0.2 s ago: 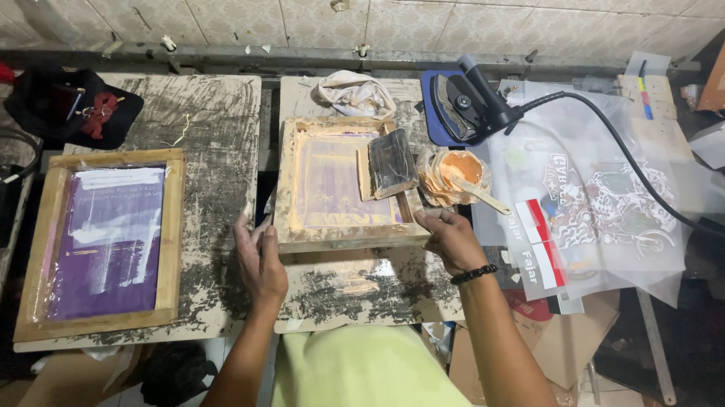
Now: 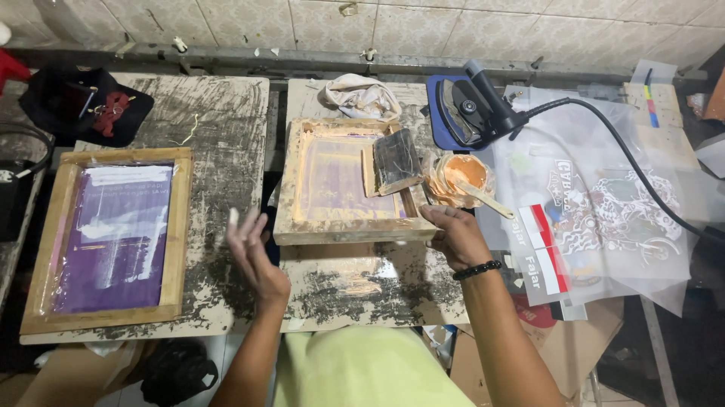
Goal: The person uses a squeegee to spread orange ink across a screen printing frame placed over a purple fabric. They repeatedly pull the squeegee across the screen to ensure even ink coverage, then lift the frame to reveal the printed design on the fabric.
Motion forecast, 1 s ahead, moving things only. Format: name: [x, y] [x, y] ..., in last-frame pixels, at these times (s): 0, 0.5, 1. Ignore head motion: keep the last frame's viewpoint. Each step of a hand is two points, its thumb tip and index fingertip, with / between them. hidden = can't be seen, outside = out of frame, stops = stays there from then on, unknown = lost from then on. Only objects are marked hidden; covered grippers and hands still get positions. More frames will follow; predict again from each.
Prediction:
left hand: [251, 235]/[234, 211] [360, 267]/[335, 266] [372, 262]/[371, 258]

